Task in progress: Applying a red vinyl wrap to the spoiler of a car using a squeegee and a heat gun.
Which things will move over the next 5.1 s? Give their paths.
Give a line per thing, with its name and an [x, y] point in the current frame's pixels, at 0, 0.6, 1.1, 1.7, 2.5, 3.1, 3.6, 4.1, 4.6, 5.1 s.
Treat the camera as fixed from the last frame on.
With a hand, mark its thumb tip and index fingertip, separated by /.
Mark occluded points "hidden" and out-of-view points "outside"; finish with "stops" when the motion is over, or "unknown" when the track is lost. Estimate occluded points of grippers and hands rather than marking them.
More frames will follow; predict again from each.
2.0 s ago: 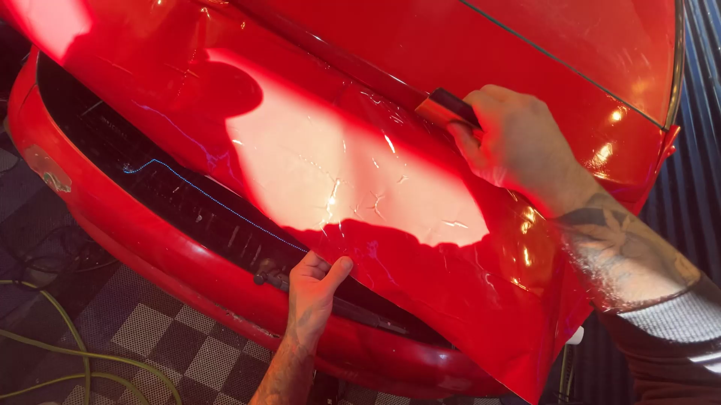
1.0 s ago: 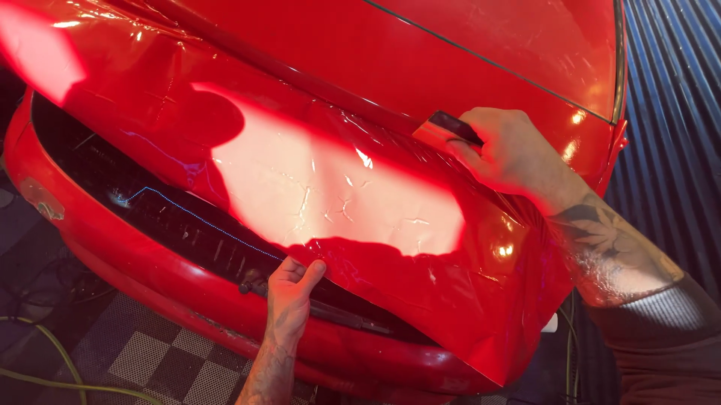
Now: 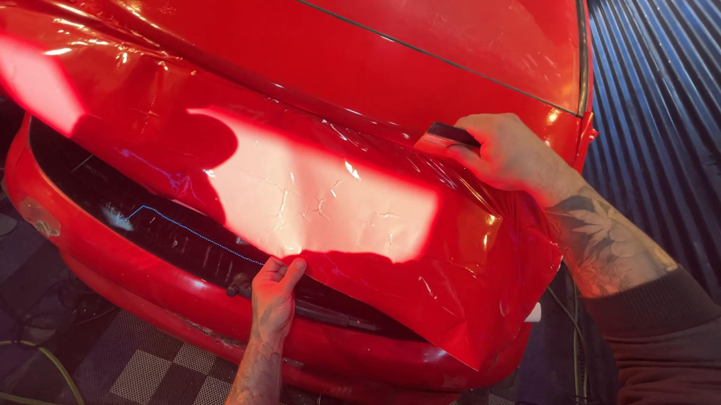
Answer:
yellow squeegee with black felt edge: [446, 142] [458, 150] [462, 154] [463, 155] [489, 157] [497, 170] [614, 131] [504, 150] [487, 163] [503, 156]
red vinyl wrap sheet: [306, 197] [308, 200] [309, 199] [308, 197] [310, 202] [347, 228] [364, 225] [358, 229] [364, 239] [360, 233]
left hand: [298, 263]/[298, 260] [297, 265]/[295, 261] [296, 266]/[289, 268] [292, 269]/[288, 269] [295, 285]/[299, 280] [400, 339]/[406, 307] [443, 375]/[433, 338] [463, 369]/[441, 327] [485, 365]/[466, 334] [479, 379]/[462, 348]
right hand: [450, 154]/[452, 137] [461, 164]/[465, 146] [466, 167]/[469, 152] [472, 169]/[476, 153] [489, 171]/[493, 158] [504, 183]/[507, 168] [617, 136]/[599, 125] [506, 156]/[515, 143] [494, 167]/[509, 151] [505, 161]/[519, 144]

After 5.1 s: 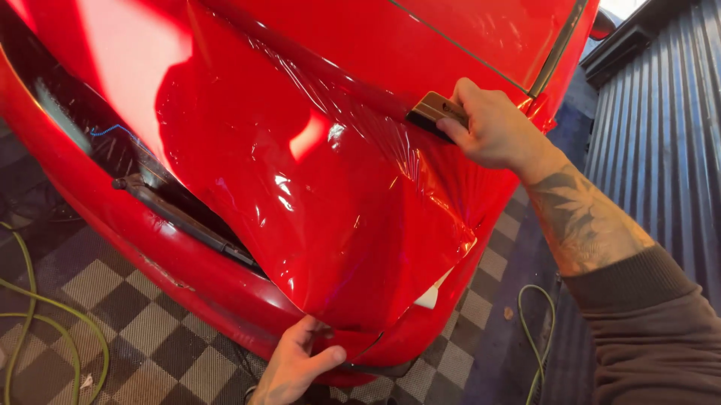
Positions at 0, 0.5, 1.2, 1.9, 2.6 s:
yellow squeegee with black felt edge: [437, 116] [427, 122] [444, 121] [449, 124] [505, 256]
red vinyl wrap sheet: [270, 163] [264, 169] [260, 163] [248, 157] [243, 170]
left hand: [339, 352]/[342, 318] [347, 345]/[351, 319] [345, 344]/[349, 321] [342, 345]/[345, 322] [335, 348]/[324, 339]
right hand: [439, 123]/[458, 106] [434, 130]/[449, 113] [448, 130]/[462, 114] [453, 133]/[466, 120] [508, 254]/[500, 246]

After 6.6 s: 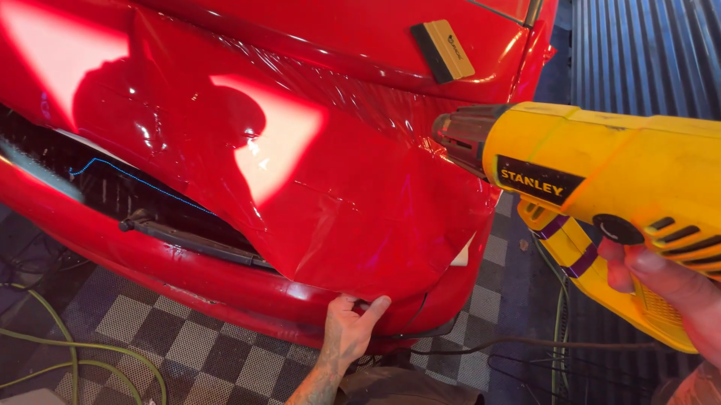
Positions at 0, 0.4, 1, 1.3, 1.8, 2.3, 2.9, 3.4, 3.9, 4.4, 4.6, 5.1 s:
yellow Stanley heat gun: [603, 186] [634, 202] [685, 185] [670, 172] [663, 170] [667, 172] [624, 204] [589, 199] [651, 195] [652, 188] [596, 166] [439, 120]
left hand: [386, 301]/[384, 294] [385, 299]/[384, 292] [385, 298]/[383, 292] [382, 299]/[382, 293] [384, 299]/[383, 297] [383, 299]/[380, 296] [380, 299]/[380, 293] [380, 299]/[380, 292] [374, 298]/[375, 292] [371, 292]/[369, 287] [372, 287]/[369, 284] [369, 285]/[367, 284]
right hand: [682, 246]/[660, 218] [717, 263]/[691, 252] [707, 233]/[684, 245] [678, 205]/[666, 199] [674, 206]/[664, 191] [679, 213]/[672, 201] [643, 254]/[638, 227] [603, 253]/[595, 226] [665, 237]/[663, 228] [665, 230]/[660, 209] [605, 212]/[601, 185] [464, 189]/[463, 162]

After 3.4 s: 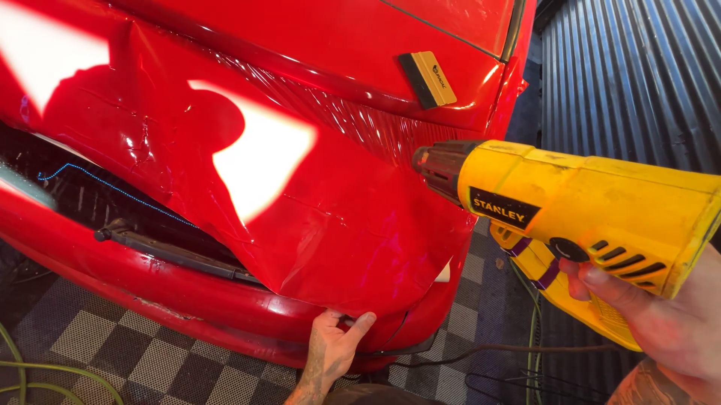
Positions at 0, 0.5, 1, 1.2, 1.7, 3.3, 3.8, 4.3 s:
yellow Stanley heat gun: [572, 219] [622, 217] [625, 210] [579, 189] [441, 143] hidden hidden hidden
red vinyl wrap sheet: [257, 171] [254, 172] [258, 172] [255, 171] [253, 165] [272, 182] [280, 179] [271, 173]
left hand: [370, 317]/[370, 309] [364, 315]/[364, 309] [360, 310]/[358, 304] [361, 304]/[358, 301] [359, 302]/[356, 301] [360, 308]/[355, 299] [365, 306]/[358, 294] [363, 306]/[356, 303]
right hand: [587, 270]/[578, 244] [637, 255]/[634, 247] [638, 249]/[632, 229] [589, 231]/[583, 207] [465, 208]/[462, 182] unknown

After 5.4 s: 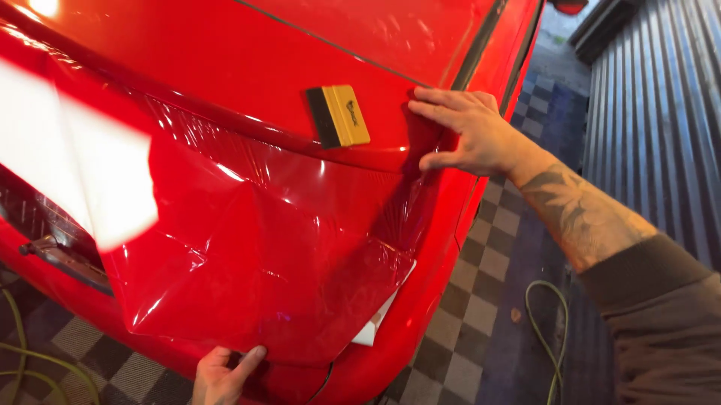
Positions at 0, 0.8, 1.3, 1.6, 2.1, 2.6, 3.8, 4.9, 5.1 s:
yellow squeegee with black felt edge: [338, 116] [338, 116] [338, 116] [338, 116] [345, 121] [431, 144] [409, 177] [372, 178] [364, 174]
red vinyl wrap sheet: [191, 214] [192, 212] [187, 205] [191, 210] [209, 208] [210, 211] [206, 215] [224, 215] [224, 221]
left hand: [258, 347]/[259, 339] [255, 354]/[254, 339] [253, 351]/[250, 339] [257, 345]/[260, 336] [273, 346]/[272, 346] [275, 346]/[276, 338] [270, 351]/[270, 351] [288, 353]/[286, 352] [291, 353]/[287, 353]
right hand: [423, 168]/[412, 96] [408, 179]/[427, 104] [413, 179]/[427, 109] [405, 179]/[430, 107] [362, 115]/[399, 102] [424, 129]/[424, 116] [423, 182]/[423, 170] [396, 180]/[397, 164] [387, 182]/[388, 162]

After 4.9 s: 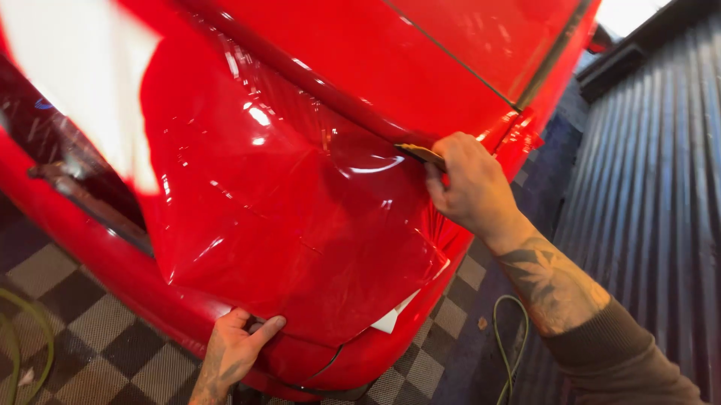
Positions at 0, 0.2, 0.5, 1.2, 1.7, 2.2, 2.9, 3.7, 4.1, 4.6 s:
yellow squeegee with black felt edge: [422, 155] [418, 149] [411, 144] [380, 136] [397, 145] [427, 148] [444, 155] [457, 156] [451, 155] [433, 147]
left hand: [278, 324]/[274, 324] [280, 324]/[275, 325] [287, 323]/[280, 326] [294, 320]/[289, 320] [294, 317]/[289, 320] [291, 320]/[289, 320] [289, 315]/[287, 314] [287, 319]/[285, 321] [294, 330]/[301, 315] [355, 342]/[348, 315]
right hand: [432, 165]/[439, 148] [423, 165]/[430, 145] [415, 160]/[421, 139] [388, 151]/[394, 131] [407, 158]/[411, 141] [433, 166]/[432, 146] [449, 164]/[455, 146] [456, 167]/[461, 153] [453, 166]/[460, 153] [442, 159]/[448, 141]

